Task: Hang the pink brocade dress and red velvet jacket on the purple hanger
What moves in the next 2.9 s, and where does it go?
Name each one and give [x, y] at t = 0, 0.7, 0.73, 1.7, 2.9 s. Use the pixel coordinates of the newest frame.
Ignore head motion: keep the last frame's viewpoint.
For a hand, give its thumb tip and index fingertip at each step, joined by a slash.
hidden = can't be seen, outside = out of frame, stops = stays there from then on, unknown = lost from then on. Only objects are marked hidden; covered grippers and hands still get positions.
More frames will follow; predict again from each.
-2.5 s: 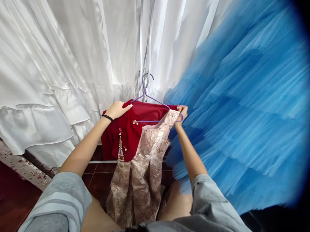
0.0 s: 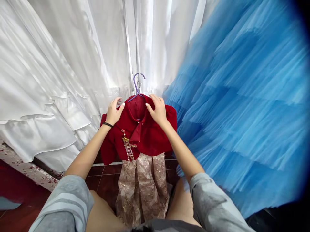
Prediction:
left hand: [123, 105]/[124, 100] [136, 123]/[138, 123] [136, 123]/[137, 124] [137, 129]/[135, 123] [124, 134]/[126, 133]
right hand: [147, 106]/[147, 99] [143, 132]/[147, 131] [141, 135]/[146, 133] unknown

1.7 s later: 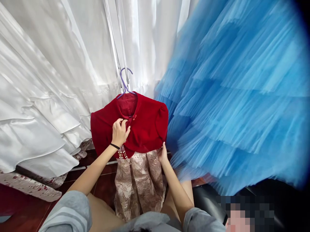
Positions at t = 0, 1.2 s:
left hand: [129, 127]/[127, 121] [116, 132]/[118, 132]

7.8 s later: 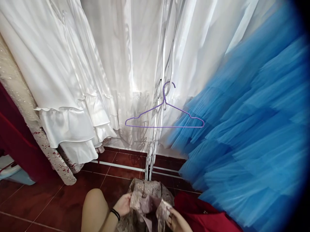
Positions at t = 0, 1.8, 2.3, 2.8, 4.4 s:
pink brocade dress: [149, 205] [153, 173] [152, 169] stops
red velvet jacket: [203, 216] [203, 216] outside outside [122, 181]
left hand: [136, 195]/[140, 195] [134, 115]/[132, 116] unknown
right hand: [170, 208]/[166, 206] [194, 129]/[190, 125] outside/[214, 219] [192, 221]/[185, 199] [163, 147]/[158, 148]

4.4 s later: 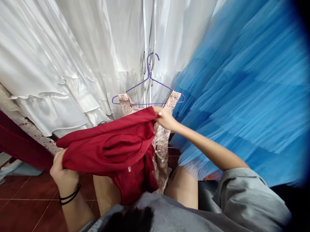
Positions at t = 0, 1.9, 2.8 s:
red velvet jacket: [119, 148] [111, 104] [124, 117]
left hand: [81, 153]/[86, 145] [103, 88]/[114, 94] [110, 101]/[113, 103]
right hand: [152, 118]/[147, 120] [121, 71]/[116, 72] [135, 95]/[141, 100]

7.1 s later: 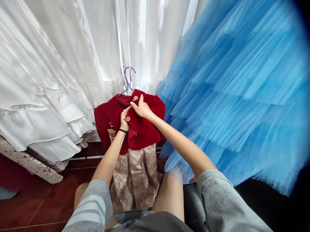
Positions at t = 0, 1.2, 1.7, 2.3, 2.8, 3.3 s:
red velvet jacket: [132, 124] [128, 122] [131, 122] [126, 126] [120, 131] [123, 125]
left hand: [133, 109]/[138, 107] [126, 109]/[126, 111] [119, 134]/[119, 130] [125, 132]/[127, 128] [125, 108]/[126, 110] [121, 116]/[119, 107]
right hand: [131, 103]/[139, 95] [161, 118]/[160, 118] [158, 143]/[163, 136] [138, 126]/[137, 118] [133, 118]/[131, 116] [131, 123]/[133, 111]

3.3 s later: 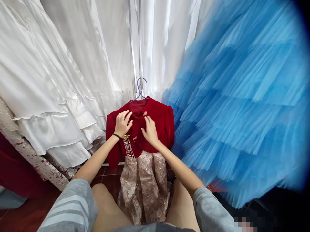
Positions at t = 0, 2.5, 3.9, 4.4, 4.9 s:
pink brocade dress: [143, 177] [143, 177] hidden hidden [147, 184]
red velvet jacket: [140, 128] [184, 172] stops
left hand: [133, 121]/[131, 113] [113, 114]/[110, 109] unknown
right hand: [142, 128]/[144, 117] [185, 120]/[183, 115] unknown

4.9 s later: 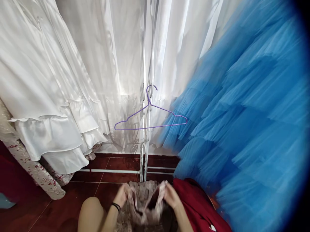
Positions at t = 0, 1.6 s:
pink brocade dress: [146, 205] [151, 177]
left hand: [126, 174]/[128, 177] [117, 121]/[115, 122]
right hand: [169, 175]/[165, 180] [179, 115]/[177, 116]

